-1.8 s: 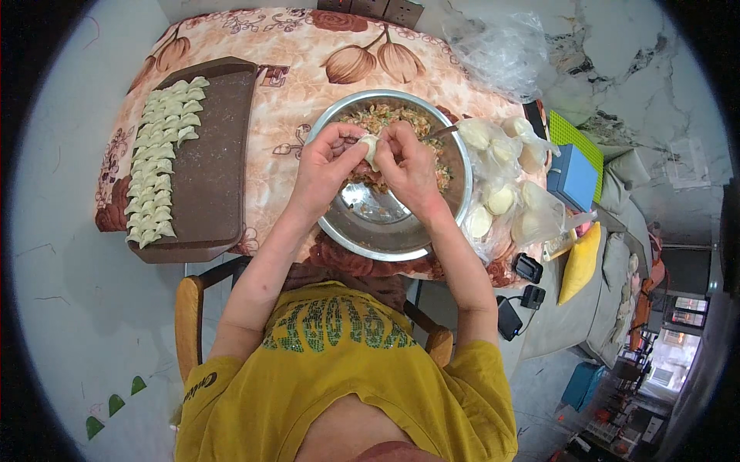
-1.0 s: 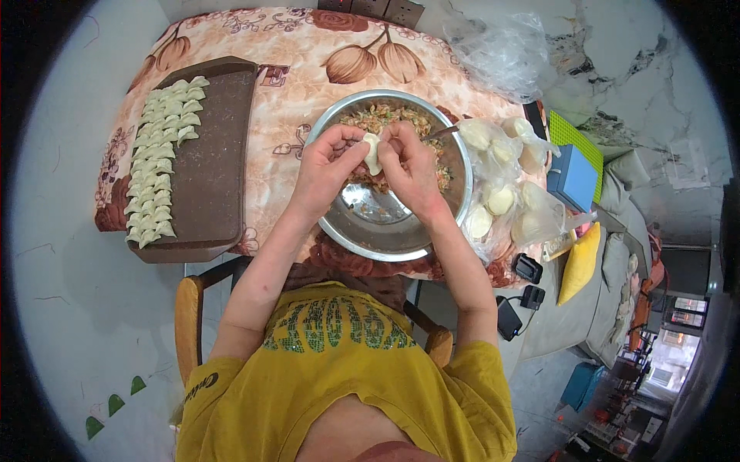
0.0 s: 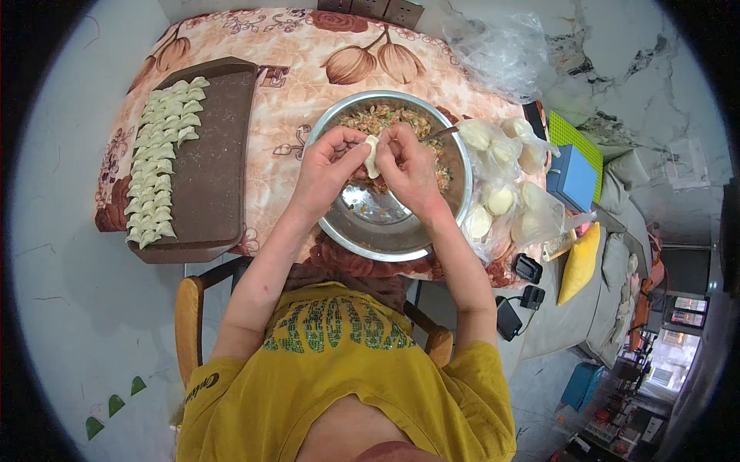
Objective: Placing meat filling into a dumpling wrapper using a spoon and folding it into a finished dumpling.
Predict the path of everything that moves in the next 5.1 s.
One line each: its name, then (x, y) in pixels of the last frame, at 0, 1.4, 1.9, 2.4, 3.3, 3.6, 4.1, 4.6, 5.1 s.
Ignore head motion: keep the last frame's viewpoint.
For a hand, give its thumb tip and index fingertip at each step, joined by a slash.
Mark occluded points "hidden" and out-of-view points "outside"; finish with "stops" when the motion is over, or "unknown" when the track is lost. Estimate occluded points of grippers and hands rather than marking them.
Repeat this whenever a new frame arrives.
pleated dumpling: (372, 157) (373, 159) (372, 163) (372, 165) (373, 167) (372, 159) (283, 120) (198, 154) (184, 163)
left hand: (366, 145)/(369, 142) (367, 146)/(371, 144) (368, 147)/(372, 147) (369, 147)/(372, 148) (369, 149)/(372, 150) (365, 146)/(370, 143) (287, 127)/(287, 109) (200, 156)/(196, 141) (191, 160)/(187, 147)
right hand: (378, 147)/(383, 143) (379, 147)/(384, 143) (379, 149)/(383, 144) (378, 149)/(383, 145) (378, 149)/(383, 146) (379, 143)/(384, 135) (393, 135)/(395, 130) (395, 134)/(393, 131) (399, 133)/(394, 131)

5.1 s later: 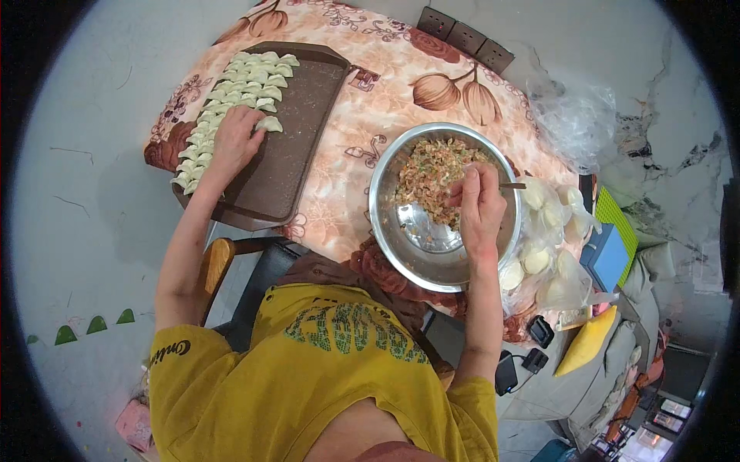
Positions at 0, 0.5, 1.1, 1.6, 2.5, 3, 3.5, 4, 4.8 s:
pleated dumpling: (254, 129) (253, 122) (251, 114) (255, 114) (263, 115) stops
round dumpling wrapper: (536, 261) (536, 261) (536, 261) (536, 261) (537, 258) (538, 259) (547, 274) (455, 223) (391, 146)
metal spoon: (509, 186) (509, 186) (509, 186) (509, 186) (509, 186) (509, 186) (509, 186) (509, 186) (487, 186)
left hand: (262, 129)/(262, 116) (256, 125)/(253, 110) (244, 119)/(245, 105) (292, 89)/(294, 77) (438, 194)/(444, 189) (439, 197)/(445, 193) (438, 195)/(444, 194) (452, 208)/(460, 222) (372, 128)/(405, 127)
right hand: (470, 171)/(464, 168) (471, 171)/(466, 169) (485, 175)/(475, 178) (543, 269)/(540, 268) (524, 270)/(534, 264) (536, 271)/(537, 270) (570, 281)/(563, 278) (450, 246)/(456, 240) (486, 188)/(490, 183)

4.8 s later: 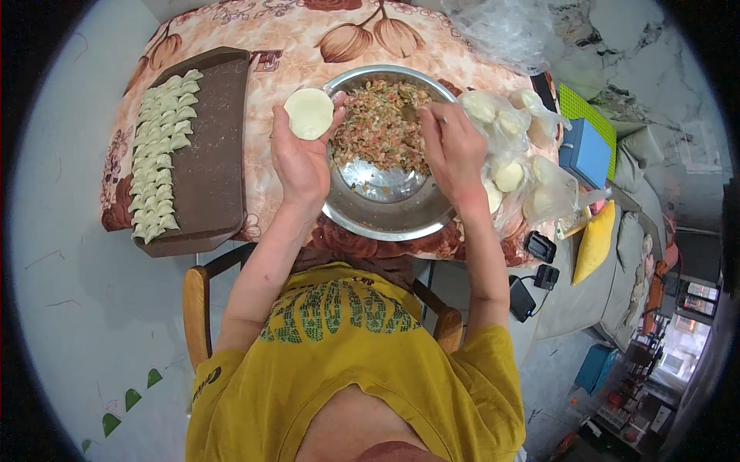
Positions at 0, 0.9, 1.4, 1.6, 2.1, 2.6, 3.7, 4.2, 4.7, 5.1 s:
round dumpling wrapper: (309, 113) (304, 112) (306, 112) (304, 110) (332, 123) (358, 140) (337, 120) stops
metal spoon: (419, 114) (350, 176) (377, 202) (388, 178) (434, 139) (385, 199) (401, 173) (383, 176) (379, 185) (387, 182)
left hand: (278, 105)/(313, 89) (275, 108)/(305, 90) (275, 107)/(306, 88) (269, 105)/(303, 85) (301, 105)/(334, 96) (358, 137)/(371, 124) (337, 120)/(346, 99) stops
right hand: (422, 117)/(425, 110) (359, 189)/(354, 180) (390, 204)/(385, 202) (408, 165)/(394, 175) (468, 136)/(449, 134) (390, 197)/(380, 178) (409, 176)/(407, 172) (397, 183)/(393, 177) stops

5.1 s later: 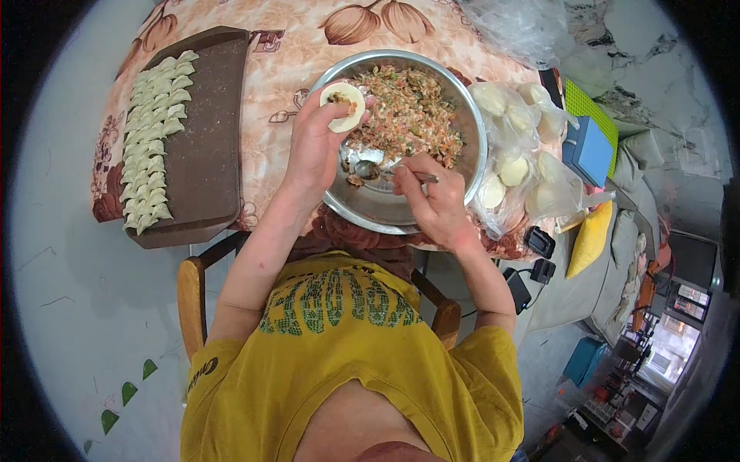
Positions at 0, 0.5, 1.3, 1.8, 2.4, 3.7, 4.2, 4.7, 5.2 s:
round dumpling wrapper: (342, 106) (344, 107) (358, 116) (360, 118) (359, 118) (347, 109) (348, 109) (357, 115) (361, 121)
metal spoon: (394, 173) (375, 185) (443, 127) (422, 145) (457, 129) (371, 189) (399, 172) (447, 131) (413, 147)
left hand: (346, 105)/(352, 84) (346, 104)/(352, 84) (337, 95)/(362, 88) (363, 114)/(372, 98) (352, 100)/(369, 97) (322, 83)/(354, 82) (320, 84)/(356, 82) (334, 89)/(366, 88) (359, 105)/(371, 94)
right hand: (398, 174)/(399, 172) (382, 181)/(381, 181) (458, 129)/(446, 127) (421, 158)/(423, 148) (465, 138)/(460, 133) (375, 190)/(376, 187) (419, 155)/(411, 167) (473, 134)/(456, 127) (412, 155)/(414, 146)

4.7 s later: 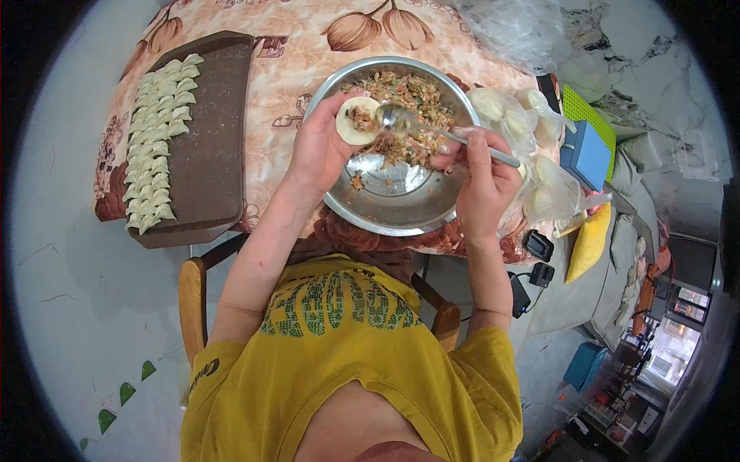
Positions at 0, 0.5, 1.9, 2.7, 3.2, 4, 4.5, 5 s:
round dumpling wrapper: (360, 120) (363, 126) (376, 128) (377, 121) (373, 123) (365, 120) (364, 119) (369, 111)
metal spoon: (446, 135) (414, 150) (468, 116) stops
left hand: (338, 94)/(368, 94) (361, 110)/(373, 99) (369, 114)/(380, 106) (367, 124)/(386, 103) (368, 119)/(382, 102) (365, 106)/(372, 98) (369, 105)/(375, 96) (362, 96)/(370, 92)
right hand: (472, 138)/(456, 132) (413, 159)/(414, 150) (387, 119)/(394, 121) (389, 108)/(393, 112) (385, 115)/(391, 114) (380, 104)/(382, 95) (380, 107)/(386, 103) (385, 97)/(384, 96)

